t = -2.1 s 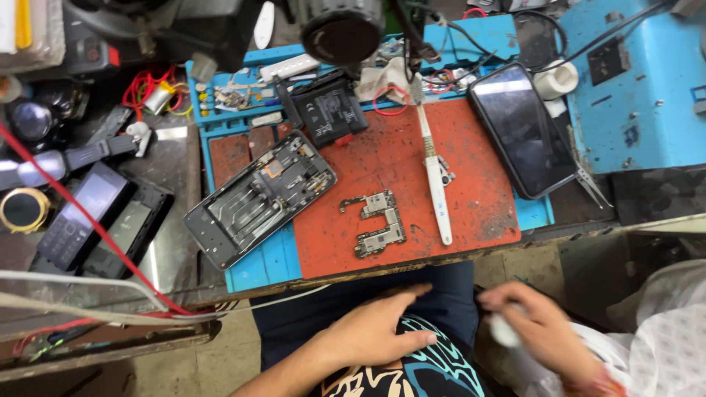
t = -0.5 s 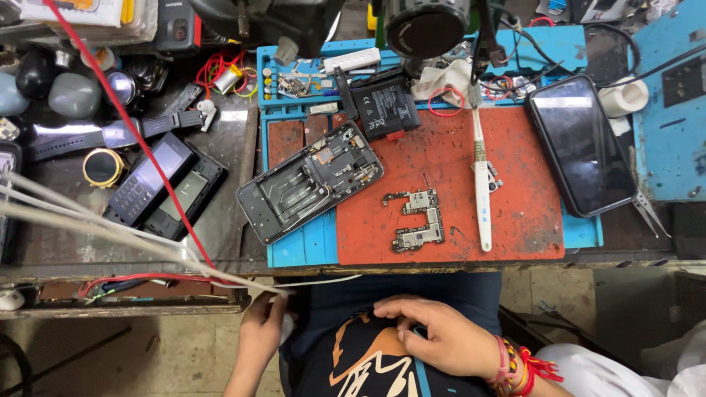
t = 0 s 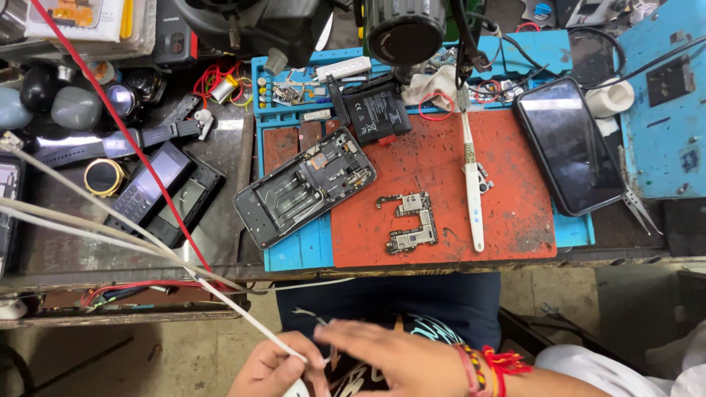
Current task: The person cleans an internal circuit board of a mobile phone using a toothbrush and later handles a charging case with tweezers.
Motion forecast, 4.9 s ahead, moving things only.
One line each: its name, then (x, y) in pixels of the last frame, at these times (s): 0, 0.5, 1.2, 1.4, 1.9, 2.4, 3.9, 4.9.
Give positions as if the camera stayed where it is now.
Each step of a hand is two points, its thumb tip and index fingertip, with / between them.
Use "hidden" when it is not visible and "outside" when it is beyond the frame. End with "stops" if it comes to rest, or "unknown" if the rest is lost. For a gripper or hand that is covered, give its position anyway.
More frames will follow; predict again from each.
white earbud charging case: (296, 390) (263, 357) (209, 366) (321, 316) (361, 316) (382, 336) (382, 327) (369, 325)
white charging cable: (252, 320) (322, 338) (360, 328) (279, 285) (294, 283) (316, 282) (313, 285) (433, 275)
left hand: (295, 362)/(311, 364) (250, 312)/(271, 322) (194, 329)/(211, 336) (301, 280)/(320, 289) (344, 277)/(365, 286) (382, 299)/(389, 324) (402, 333)/(398, 309) (276, 301)/(342, 278)
right hand: (359, 392)/(324, 337) (453, 375)/(435, 363) (450, 331)/(431, 333) (400, 345)/(388, 343) (401, 347)/(388, 340) (412, 339)/(408, 337) (403, 346)/(399, 339) (407, 344)/(408, 327)

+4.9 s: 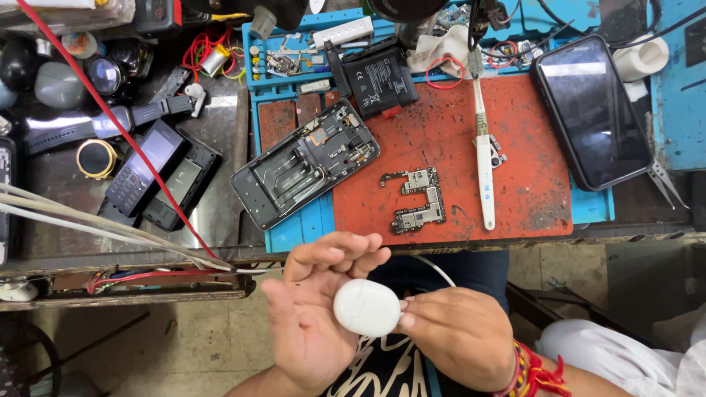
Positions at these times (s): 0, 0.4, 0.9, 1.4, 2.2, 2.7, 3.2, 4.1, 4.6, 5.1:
white earbud charging case: (366, 308) (395, 262) (405, 277) (403, 278) (411, 279) (407, 274) (405, 280) (379, 285) (194, 310) (51, 248)
white charging cable: (432, 266) (269, 285) (273, 287) (274, 287) (281, 286) (279, 285) (278, 282) (268, 282) (331, 318) (247, 320)
left hand: (265, 282)/(337, 258) (362, 281)/(362, 228) (388, 306)/(387, 240) (391, 309)/(387, 248) (397, 309)/(391, 246) (392, 303)/(387, 242) (386, 303)/(393, 246) (362, 309)/(364, 247) (178, 324)/(173, 258) (27, 250)/(44, 231)
right hand: (409, 326)/(409, 309) (428, 289)/(406, 287) (435, 298)/(411, 295) (424, 302)/(414, 281) (427, 295)/(421, 282) (434, 299)/(417, 282) (426, 309)/(406, 291) (406, 315)/(400, 279) (473, 336)/(467, 274) (579, 273)/(608, 215)

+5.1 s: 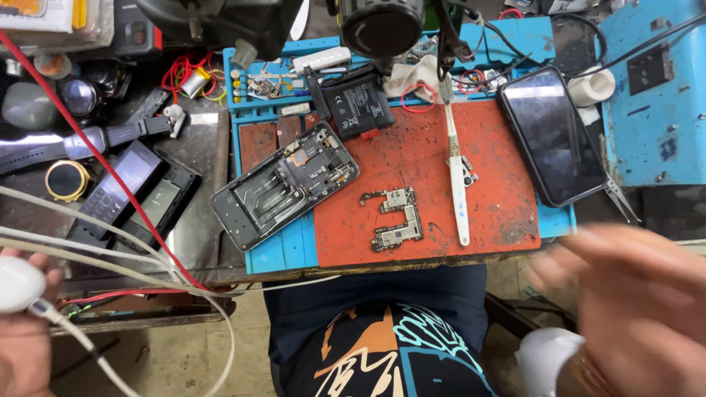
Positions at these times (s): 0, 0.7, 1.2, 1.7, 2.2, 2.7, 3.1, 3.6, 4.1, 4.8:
white earbud charging case: (15, 285) outside (17, 234) stops
white charging cable: (231, 347) (142, 370) (146, 354) stops
white toothbrush: (455, 163) (441, 168) (476, 157) (464, 257) (431, 261) (434, 268) (454, 257) (431, 279) (416, 268) (483, 251)
phone circuit board: (396, 218) (396, 218) (396, 218) (395, 217) (395, 221) (395, 221) (393, 227) (393, 234) stops
left hand: outside/(2, 267) (16, 269)/(19, 251) unknown
right hand: (542, 278)/(561, 225) (440, 220)/(459, 182) (484, 219)/(494, 179) (488, 305)/(487, 263) (450, 314)/(444, 261) (449, 318)/(437, 257) (476, 314)/(464, 251) (472, 326)/(440, 277) (460, 324)/(430, 272) (493, 295)/(489, 248)

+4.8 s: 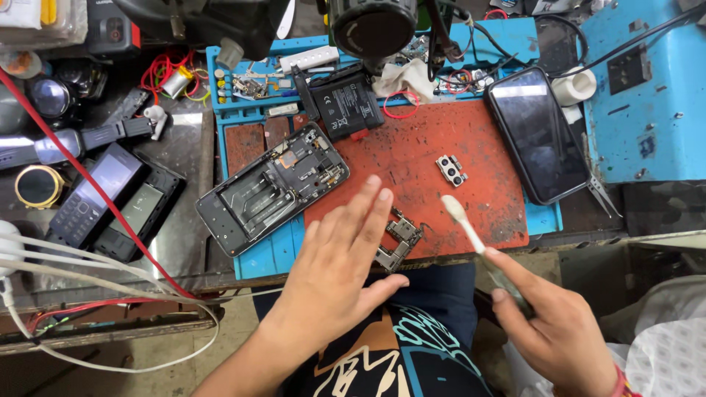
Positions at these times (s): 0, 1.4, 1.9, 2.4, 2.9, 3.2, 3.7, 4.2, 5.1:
white toothbrush: (485, 257) (444, 259) (461, 256) (437, 256) (433, 252) (436, 254) (441, 262) (444, 287) (433, 253)
left hand: (400, 285)/(384, 191) (426, 271)/(400, 191) (430, 269)/(390, 187) (405, 266)/(393, 192) (411, 261)/(392, 187) (414, 262)/(392, 187) (414, 267)/(394, 192) (404, 269)/(401, 196) (405, 265)/(386, 183)
right hand: (493, 299)/(488, 252) (461, 313)/(450, 253) (468, 306)/(467, 255) (445, 306)/(440, 251) (446, 305)/(436, 248) (453, 310)/(440, 253) (456, 313)/(443, 258) (461, 345)/(444, 283) (443, 312)/(436, 244)

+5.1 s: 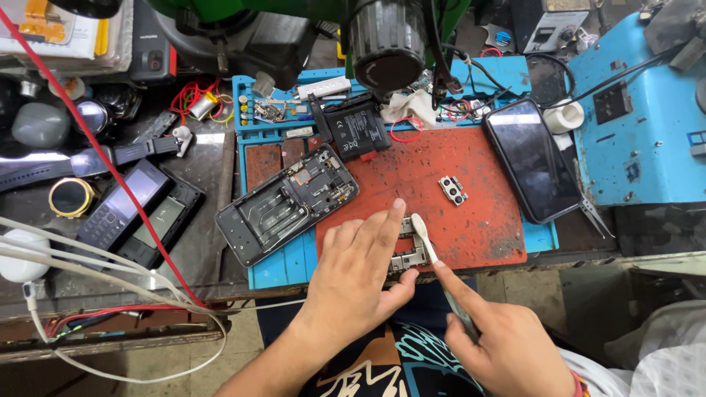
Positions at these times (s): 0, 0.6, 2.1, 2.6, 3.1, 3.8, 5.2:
white toothbrush: (439, 268) (446, 270) (452, 299) (461, 282) (446, 271) (457, 277) (499, 285)
left hand: (413, 277)/(396, 200) (417, 272)/(399, 197) (416, 270)/(397, 198) (407, 268)/(409, 209) (425, 277)/(398, 204) (413, 267)/(407, 211) (409, 274)/(411, 207)
right hand: (450, 326)/(442, 259) (460, 328)/(446, 265) (473, 356)/(456, 295) (477, 338)/(464, 278) (470, 323)/(450, 265) (485, 329)/(460, 273) (508, 328)/(497, 277)

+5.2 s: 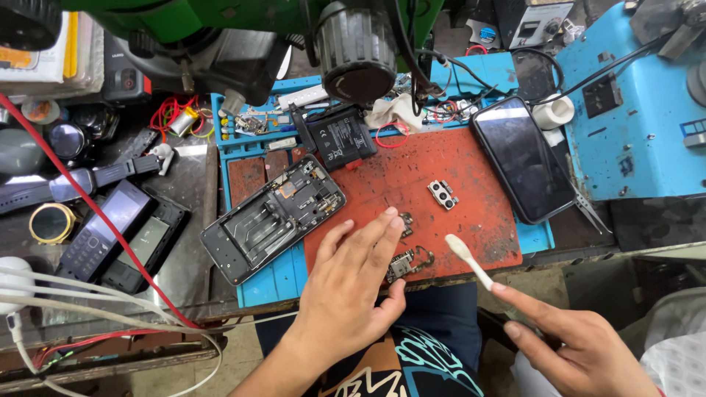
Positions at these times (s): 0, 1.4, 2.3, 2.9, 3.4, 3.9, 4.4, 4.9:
white toothbrush: (493, 289) (467, 263) (490, 254) (467, 271) (437, 290) (468, 292) (455, 297) (438, 292)
phone circuit board: (404, 249) (401, 255) (406, 256) (398, 264) (373, 264) (391, 258) (393, 253) (394, 251)
left hand: (400, 286)/(397, 220) (390, 287)/(394, 220) (404, 288)/(401, 227) (413, 297)/(391, 230) (402, 298)/(368, 232) (405, 301)/(395, 233) (405, 276)/(377, 223) (398, 275)/(376, 222)
right hand: (504, 333)/(491, 281) (474, 309)/(465, 265) (493, 301)/(494, 252) (477, 315)/(475, 270) (460, 333)/(442, 284) (494, 335)/(480, 293) (476, 350)/(464, 294) (454, 340)/(442, 282)

